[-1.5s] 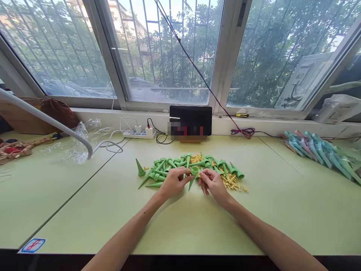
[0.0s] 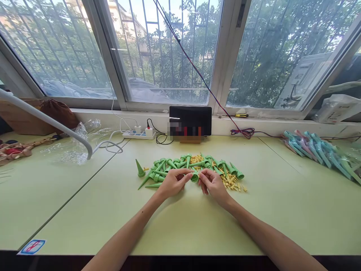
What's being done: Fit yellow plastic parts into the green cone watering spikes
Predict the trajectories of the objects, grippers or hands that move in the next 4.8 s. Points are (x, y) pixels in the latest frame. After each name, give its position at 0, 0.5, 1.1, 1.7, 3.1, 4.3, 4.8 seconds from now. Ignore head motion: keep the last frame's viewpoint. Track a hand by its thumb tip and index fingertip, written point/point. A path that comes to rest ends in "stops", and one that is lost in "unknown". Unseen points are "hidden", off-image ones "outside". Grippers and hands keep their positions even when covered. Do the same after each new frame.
left hand: (193, 175)/(195, 176) (194, 179)/(196, 174) (194, 182)/(196, 174) (194, 181)/(196, 172) (193, 173)/(190, 185) (196, 182)/(190, 182) (197, 183)/(191, 183)
right hand: (200, 173)/(200, 179) (200, 172)/(200, 178) (201, 172)/(202, 179) (201, 171)/(203, 177) (196, 180)/(198, 181) (200, 174)/(202, 181) (201, 172)/(202, 183)

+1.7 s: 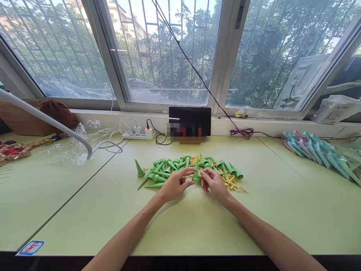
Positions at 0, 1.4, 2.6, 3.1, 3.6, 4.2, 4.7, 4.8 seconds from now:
green cone watering spike: (197, 175) (188, 181) (194, 178) (195, 178) (196, 177) (196, 179) stops
left hand: (193, 182)/(196, 172) (192, 173)/(189, 185) (195, 182)/(190, 183) (196, 183)/(190, 183) (196, 183)/(193, 184) (193, 180)/(199, 177) (194, 175)/(192, 188) (195, 175)/(192, 189)
right hand: (200, 172)/(202, 177) (195, 180)/(198, 182) (199, 174)/(202, 181) (201, 172)/(201, 183) (201, 172)/(202, 184) (200, 173)/(200, 185) (202, 172)/(204, 184) (201, 172)/(203, 185)

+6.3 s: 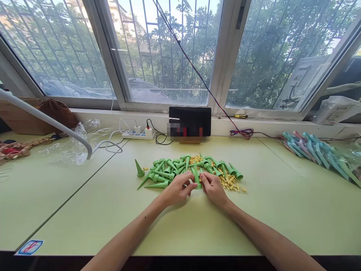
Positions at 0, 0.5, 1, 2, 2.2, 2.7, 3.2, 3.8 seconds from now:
left hand: (197, 184)/(193, 187) (196, 185)/(195, 187) (194, 184)/(200, 183) (195, 178)/(197, 181) (195, 178)/(196, 183) (195, 178)/(193, 186) (197, 180)/(192, 189) (199, 183)/(194, 191)
right hand: (200, 174)/(204, 185) (200, 174)/(205, 185) (200, 175)/(203, 184) (198, 175)/(200, 184) (198, 175)/(200, 186) (197, 178)/(201, 189) (194, 185)/(201, 192) (193, 186)/(202, 192)

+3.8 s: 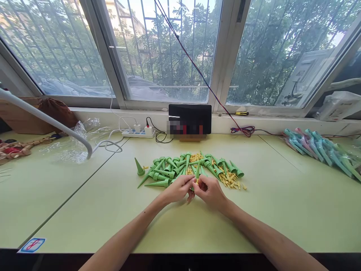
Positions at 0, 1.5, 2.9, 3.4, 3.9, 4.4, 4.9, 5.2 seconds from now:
green cone watering spike: (197, 176) (197, 177) (198, 177) (193, 177) (192, 186) (194, 184) (191, 183) (190, 183)
left hand: (199, 181)/(194, 190) (199, 179)/(194, 187) (200, 180)/(197, 188) (196, 175)/(193, 180) (191, 180)/(194, 177) (191, 177)/(195, 180) (188, 172)/(190, 173) (188, 171)/(190, 173)
right hand: (194, 184)/(202, 190) (194, 183)/(202, 183) (195, 184)/(200, 185) (198, 177)/(198, 178) (201, 176)/(200, 178) (199, 178)/(197, 181) (197, 181)/(195, 183) (210, 166)/(207, 167)

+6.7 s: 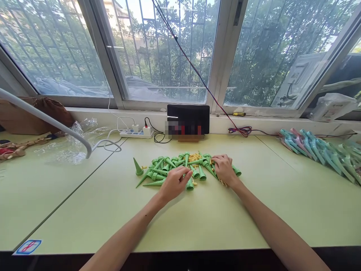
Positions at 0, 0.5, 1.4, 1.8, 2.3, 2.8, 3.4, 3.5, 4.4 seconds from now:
small yellow plastic part: hidden hidden hidden (214, 161) (209, 164) (204, 168) (194, 172) stops
right hand: (217, 163)/(210, 162) (217, 163)/(210, 163) (216, 163)/(209, 163) (215, 162)/(211, 161) (209, 163)/(209, 163) (204, 168)/(203, 167) (197, 175)/(194, 171) (196, 176)/(193, 170) (196, 176)/(194, 175)

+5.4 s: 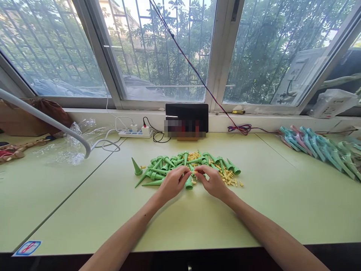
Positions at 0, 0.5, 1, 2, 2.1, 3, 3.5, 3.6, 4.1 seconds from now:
green cone watering spike: (188, 184) (190, 184) (190, 182) (190, 182) (190, 182) (191, 181) (186, 171) stops
left hand: (190, 173)/(190, 176) (192, 181)/(190, 183) (195, 184)/(192, 183) (194, 188)/(196, 180) (193, 188)/(196, 180) (194, 190)/(197, 178) (191, 178)/(191, 167) stops

